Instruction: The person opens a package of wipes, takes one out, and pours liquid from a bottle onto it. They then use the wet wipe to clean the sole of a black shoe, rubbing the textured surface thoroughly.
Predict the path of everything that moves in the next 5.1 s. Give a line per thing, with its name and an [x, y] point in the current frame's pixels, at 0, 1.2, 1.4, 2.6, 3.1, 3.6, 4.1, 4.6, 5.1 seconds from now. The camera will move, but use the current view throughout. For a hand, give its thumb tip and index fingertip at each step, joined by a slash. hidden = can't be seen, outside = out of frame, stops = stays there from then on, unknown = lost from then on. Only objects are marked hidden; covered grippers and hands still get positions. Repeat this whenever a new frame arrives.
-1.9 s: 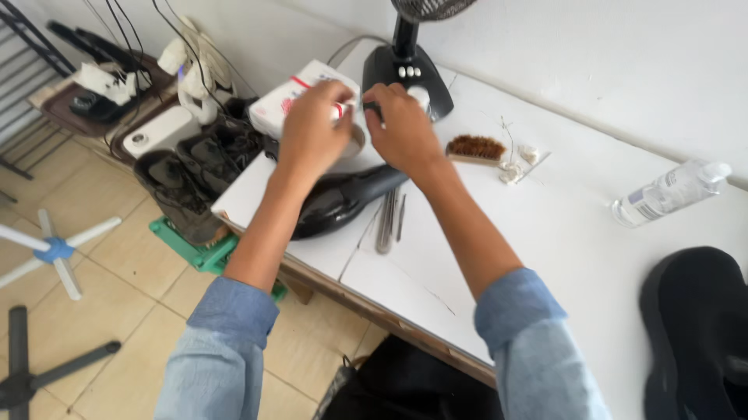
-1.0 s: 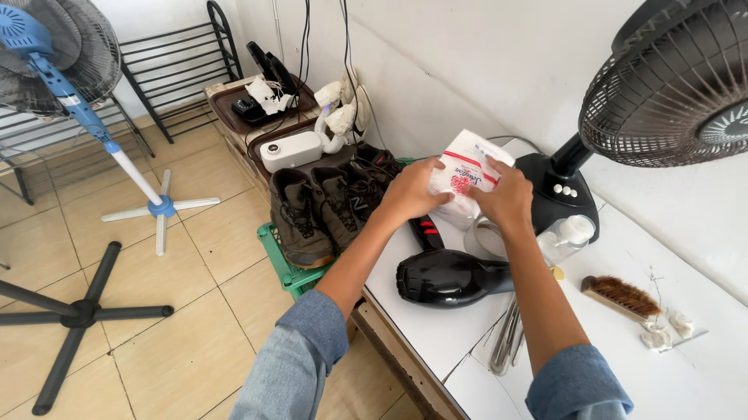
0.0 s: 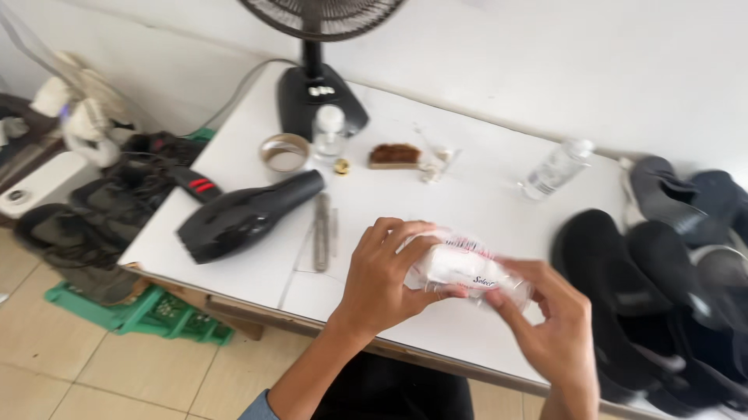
white and red wipes package: [465, 268] [553, 308] [558, 306] [544, 285] [554, 281] [538, 281] [541, 280] [532, 287] [522, 288]
left hand: [469, 292]/[439, 243] [520, 313]/[533, 312] [542, 334]/[547, 303] [546, 273]/[511, 260] [534, 306]/[535, 294] [523, 299]/[524, 300] [523, 301]/[505, 276] [521, 283]/[513, 290] [506, 335]/[515, 219]
right hand: [487, 291]/[495, 266] [534, 332]/[541, 356] [538, 331]/[542, 342] [511, 309]/[527, 325] [529, 305]/[546, 280] [520, 298]/[527, 307] [516, 309]/[548, 294] [520, 296]/[533, 314] [553, 304]/[552, 283]

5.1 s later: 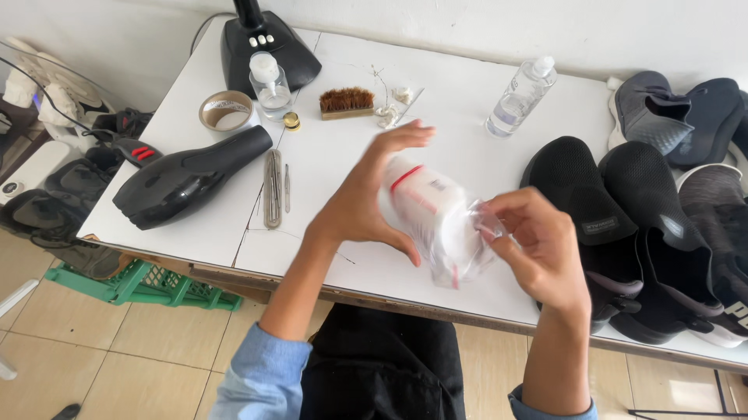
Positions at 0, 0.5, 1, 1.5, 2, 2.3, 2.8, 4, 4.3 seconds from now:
white and red wipes package: [435, 216] [440, 226] [431, 212] [422, 212] [426, 213] [445, 136] [442, 109] stops
small white wipe: hidden hidden hidden hidden [490, 217] [546, 252] [489, 230] [451, 241] [455, 246]
left hand: [423, 266]/[428, 144] [439, 257]/[429, 204] [416, 242]/[405, 196] [418, 244]/[403, 199] [416, 240]/[399, 196] [446, 163]/[412, 119] [471, 234]/[470, 224] [449, 250]/[446, 243] [449, 251]/[446, 243]
right hand: [488, 233]/[486, 211] [446, 251]/[476, 209] [551, 162]/[580, 161] [457, 224]/[458, 214] [501, 217]/[507, 217] [571, 250]/[581, 256] [488, 243]/[520, 223] [452, 245]/[454, 246] [461, 252]/[463, 250]

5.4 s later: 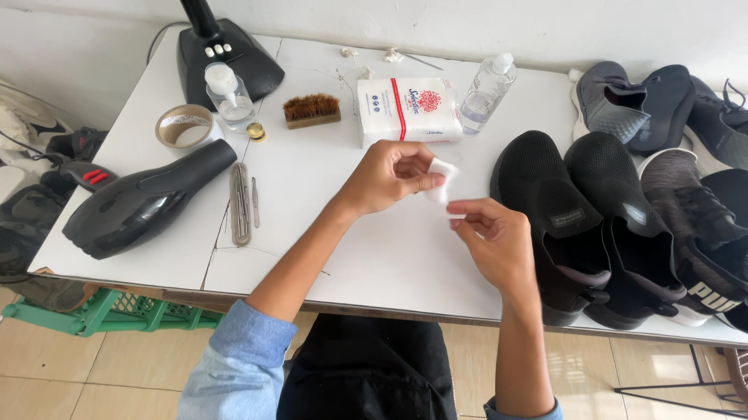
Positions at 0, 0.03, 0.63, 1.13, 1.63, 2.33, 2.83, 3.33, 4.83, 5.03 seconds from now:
white and red wipes package: [408, 111] [408, 111] [383, 122] [383, 167] [375, 166] [390, 115] [386, 124] stops
small white wipe: [439, 181] [438, 181] [417, 168] [404, 218] [400, 225] [414, 162] [398, 257] [398, 254] hidden hidden
tall clear plastic bottle: [486, 93] [486, 93] [486, 93] [486, 93] [486, 93] [495, 85] [414, 194] [398, 211] [404, 228] [404, 226]
thin metal pick: [423, 61] [423, 61] [423, 61] [423, 61] [423, 61] [423, 61] [423, 61] [423, 61] [507, 89] [539, 73]
left hand: [443, 182]/[443, 171] [440, 183]/[440, 172] [415, 163]/[418, 165] [399, 215]/[411, 216] [396, 225]/[408, 225] [407, 169]/[416, 160] [400, 258]/[400, 240] [401, 260]/[404, 251] [406, 247]/[383, 243] [400, 237]/[390, 242]
right hand: [452, 224]/[449, 209] [449, 224]/[450, 205] [468, 198]/[479, 185] [443, 173]/[444, 166] [432, 183]/[440, 179] [483, 84]/[520, 55] [385, 210]/[422, 167] [413, 205]/[406, 176] [520, 112]/[517, 89] [551, 97]/[546, 103]

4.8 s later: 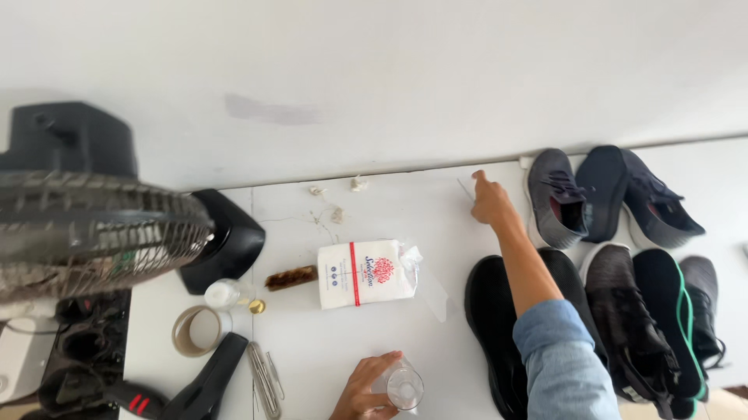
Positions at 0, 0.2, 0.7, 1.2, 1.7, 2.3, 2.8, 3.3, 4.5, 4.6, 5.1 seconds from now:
small white wipe: hidden hidden hidden [379, 300] [385, 297] [367, 363] outside outside outside outside outside
tall clear plastic bottle: [402, 384] [402, 382] [406, 376] [409, 377] [409, 377] [409, 377] [409, 377] [409, 377] [409, 377] [409, 377] [414, 373]
thin metal pick: [466, 190] [493, 170] [456, 204] [426, 246] [429, 253] [477, 343] outside outside outside outside outside
white cotton scrap: [526, 162] [525, 160] [465, 193] [428, 252] hidden hidden hidden hidden hidden hidden hidden
left hand: [407, 400]/[388, 405] [401, 392]/[393, 402] [407, 392]/[402, 397] [378, 301]/[378, 297] [384, 299]/[383, 295] [361, 363]/[360, 352] outside outside outside outside outside/[415, 419]
right hand: [482, 206]/[476, 177] [507, 187]/[503, 189] [458, 212]/[459, 205] [430, 256]/[431, 251] [412, 268]/[413, 262] [473, 350]/[458, 339] outside outside outside outside/[449, 419] [476, 404]/[470, 391]

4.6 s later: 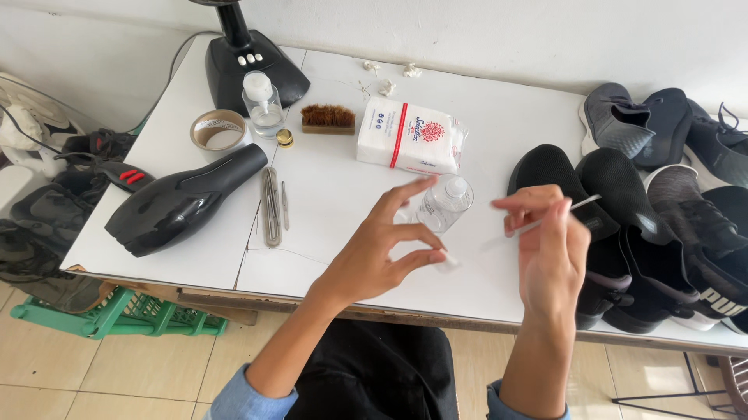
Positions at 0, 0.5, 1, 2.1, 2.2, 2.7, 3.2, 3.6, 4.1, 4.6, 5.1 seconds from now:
small white wipe: [448, 261] [456, 230] [455, 229] [456, 231] [457, 231] [456, 231] [457, 230] [455, 230] [457, 231] [456, 230] [424, 217]
thin metal pick: [554, 215] [532, 188] [518, 201] [514, 203] [514, 203] [507, 204] [504, 203] [500, 203] [505, 201] hidden hidden
left hand: [444, 258]/[440, 251] [455, 229]/[448, 227] [454, 228]/[445, 226] [454, 229]/[447, 227] [454, 229]/[447, 227] [452, 228]/[446, 225] [452, 228]/[446, 225] [452, 228]/[446, 226] [455, 230]/[446, 225] [454, 228]/[447, 226] [420, 217]/[419, 207]
right hand: [566, 197]/[498, 202] [539, 172]/[527, 179] [512, 184]/[511, 197] [517, 186]/[510, 201] [521, 187]/[512, 201] [523, 190]/[509, 201] [523, 191]/[507, 199] [522, 195]/[507, 200] [524, 188]/[506, 195] [532, 191]/[515, 190] [475, 215]/[477, 188]

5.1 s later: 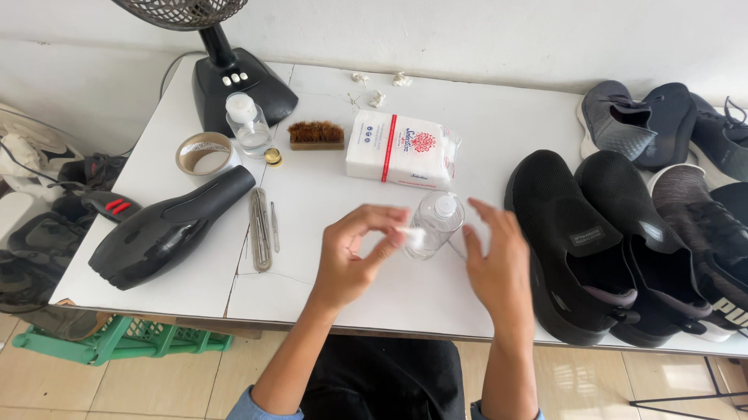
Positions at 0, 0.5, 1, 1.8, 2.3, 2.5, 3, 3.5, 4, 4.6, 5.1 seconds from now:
small white wipe: [413, 237] [400, 225] [401, 233] [427, 238] [433, 234] [434, 235] [438, 239] [431, 244] [423, 223] [425, 214] [424, 216]
tall clear plastic bottle: [435, 224] [433, 218] [452, 254] [513, 246] [519, 239] [521, 239] [523, 237] [490, 253] [499, 211] [495, 229] [501, 231]
left hand: [408, 237]/[407, 226] [396, 231]/[392, 211] [404, 240]/[404, 226] [420, 248]/[430, 241] [430, 244]/[436, 237] [429, 245]/[437, 238] [434, 246]/[442, 244] [441, 257]/[435, 245] [423, 224]/[423, 221] [426, 218]/[427, 206] [419, 221]/[424, 208]
right hand: [469, 229]/[470, 200] [410, 237]/[445, 182] [434, 268]/[448, 229] [488, 238]/[438, 218] [498, 232]/[440, 215] [507, 238]/[441, 219] [504, 234]/[443, 225] [462, 253]/[455, 228] [471, 216]/[521, 175] [466, 225]/[454, 203] [463, 217]/[437, 215]

